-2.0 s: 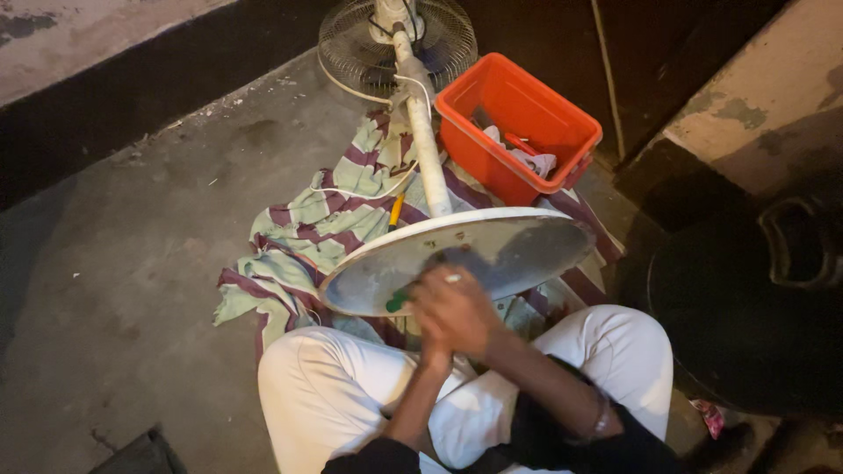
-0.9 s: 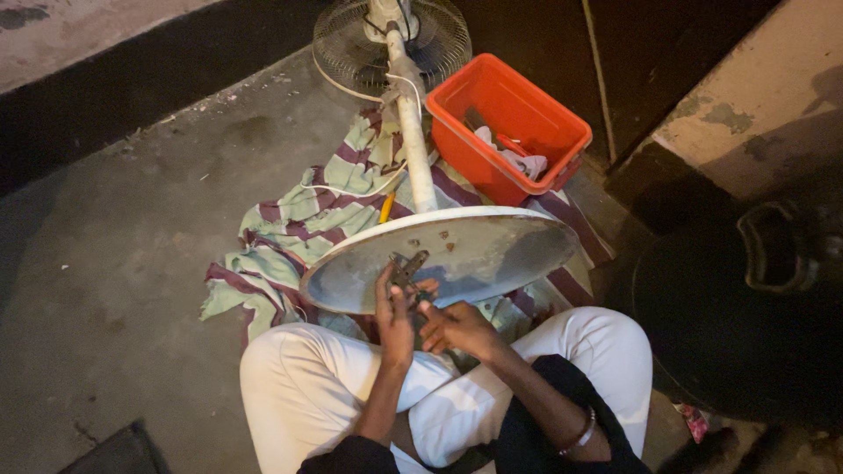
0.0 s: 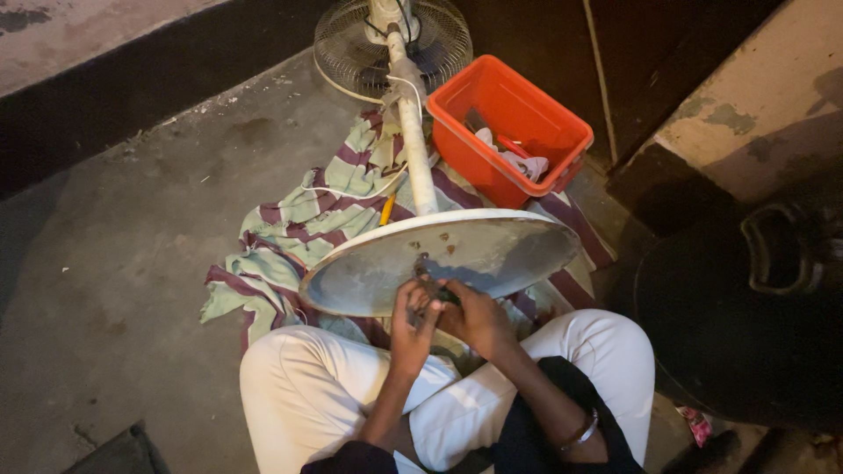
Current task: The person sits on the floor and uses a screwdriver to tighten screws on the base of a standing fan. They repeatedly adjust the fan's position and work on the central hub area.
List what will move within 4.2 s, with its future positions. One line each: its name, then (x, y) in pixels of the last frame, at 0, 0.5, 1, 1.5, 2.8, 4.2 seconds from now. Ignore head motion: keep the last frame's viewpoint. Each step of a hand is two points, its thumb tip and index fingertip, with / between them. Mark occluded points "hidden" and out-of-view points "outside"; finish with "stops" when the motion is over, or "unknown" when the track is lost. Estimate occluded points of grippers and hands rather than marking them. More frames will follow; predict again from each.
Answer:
green-handled screwdriver: (445, 295) (443, 308) (441, 319) (437, 317) hidden (465, 270)
right hand: (438, 313)/(444, 285) (435, 316)/(440, 286) (438, 324)/(441, 288) (434, 325)/(434, 281) (428, 324)/(433, 306) (461, 280)/(469, 262)

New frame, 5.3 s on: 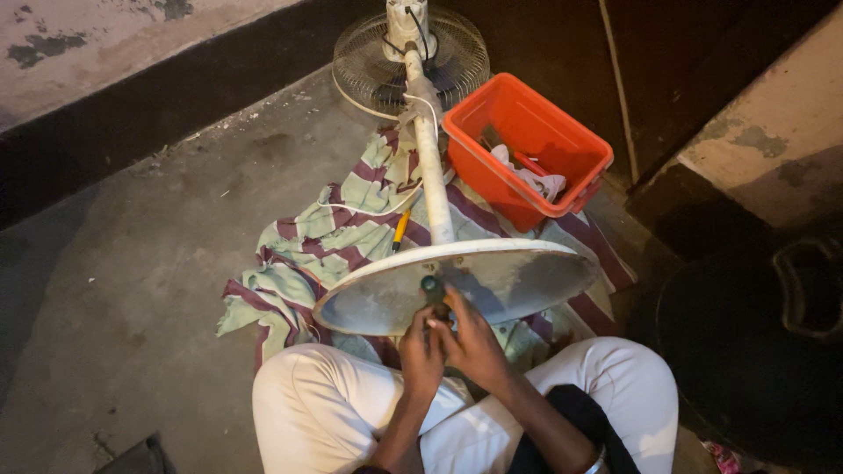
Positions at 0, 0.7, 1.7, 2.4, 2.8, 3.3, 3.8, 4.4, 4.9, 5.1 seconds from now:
green-handled screwdriver: (433, 291) hidden (480, 306) (457, 275) (413, 278) hidden hidden hidden (493, 293) (492, 283)
left hand: (434, 319)/(436, 308) (436, 319)/(437, 318) (442, 318)/(434, 291) (437, 316)/(423, 322) (435, 326)/(428, 327) (436, 314)/(424, 329) (440, 315)/(425, 319) (435, 316)/(424, 296) (435, 316)/(421, 307) (434, 315)/(422, 312)
right hand: (436, 323)/(447, 287) (433, 319)/(442, 288) (472, 302)/(450, 309) (450, 314)/(468, 274) (429, 332)/(432, 284) (475, 297)/(473, 305) (463, 303)/(428, 328) (454, 312)/(424, 317) (449, 315)/(471, 288) (449, 314)/(468, 280)

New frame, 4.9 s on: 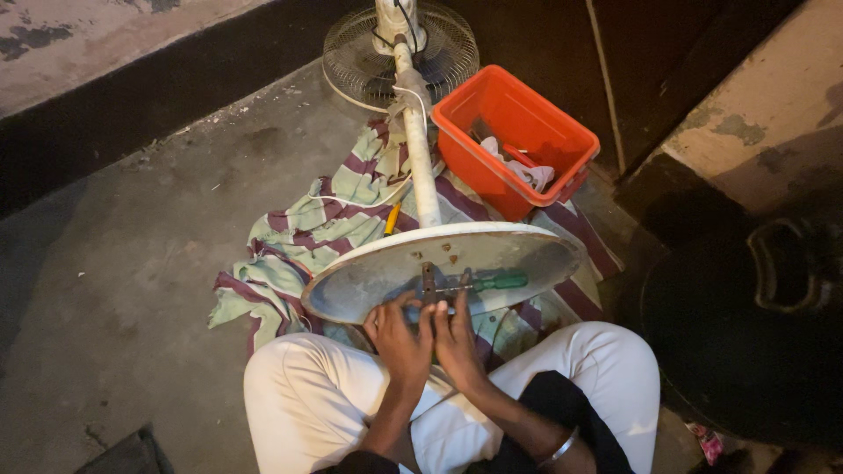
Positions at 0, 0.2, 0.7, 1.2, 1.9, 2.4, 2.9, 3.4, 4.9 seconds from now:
green-handled screwdriver: (483, 283) (483, 272) (439, 271) (409, 286) hidden hidden hidden (429, 353) (429, 353)
metal tubular socket wrench: (429, 283) (428, 282) (430, 285) (433, 277) (433, 283) (432, 281) (446, 280) (455, 305) (436, 288)
left hand: (427, 305)/(413, 297) (425, 305)/(413, 301) (426, 309)/(422, 301) (432, 313)/(429, 312) (435, 306)/(424, 303) (432, 309)/(427, 293) (427, 310)/(404, 297) (396, 299)/(400, 305) (397, 296)/(393, 298)
right hand: (441, 305)/(462, 279) (441, 303)/(459, 270) (429, 307)/(438, 282) (433, 303)/(432, 287) (447, 297)/(448, 295) (444, 296)/(430, 300) (444, 300)/(440, 298) (450, 310)/(451, 304) (439, 287)/(430, 290)

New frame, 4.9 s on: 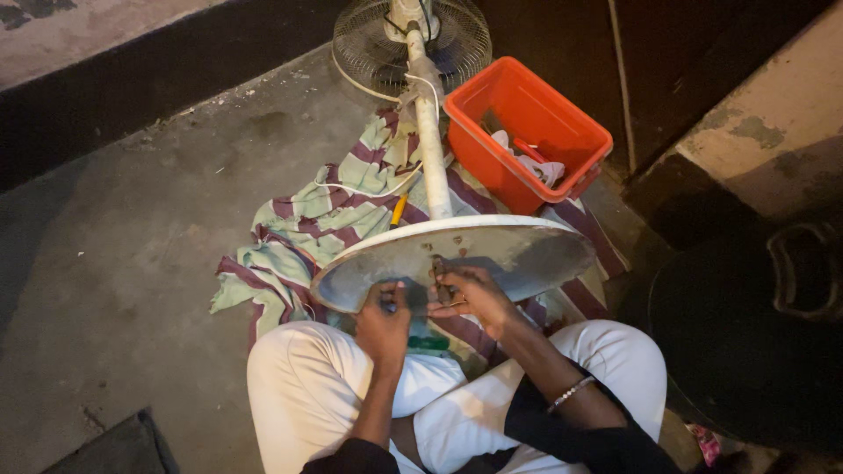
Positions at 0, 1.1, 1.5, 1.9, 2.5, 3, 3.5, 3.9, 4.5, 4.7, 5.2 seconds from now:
left hand: (401, 285)/(396, 287) (444, 302)/(427, 284) (445, 301)/(430, 286) (447, 303)/(432, 289) (447, 302)/(434, 286) (438, 297)/(431, 281) (437, 295)/(424, 298) (439, 296)/(425, 296) (438, 296)/(427, 297) stops

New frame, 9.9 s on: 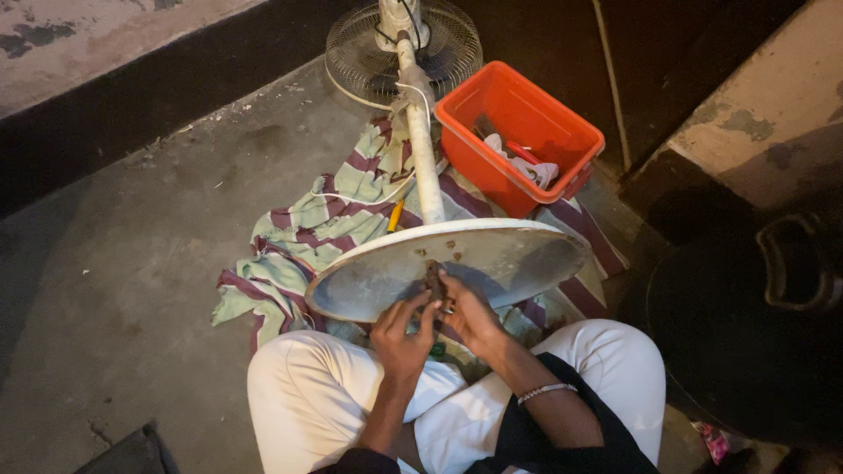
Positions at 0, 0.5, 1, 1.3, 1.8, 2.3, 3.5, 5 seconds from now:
metal tubular socket wrench: (435, 282) (434, 281) (434, 280) (434, 293) hidden hidden hidden (457, 278)
left hand: (434, 302)/(426, 294) (439, 306)/(430, 298) (435, 305)/(427, 304) (417, 292)/(412, 284) (414, 297)/(433, 293) (413, 296)/(433, 295) (416, 294)/(435, 288) (445, 303)/(444, 279)
right hand: (442, 278)/(434, 282) (435, 283)/(425, 287) (442, 284)/(434, 289) (437, 295)/(437, 296) (446, 312)/(441, 290) (442, 300)/(434, 277) (454, 304)/(445, 271) (455, 284)/(449, 278)

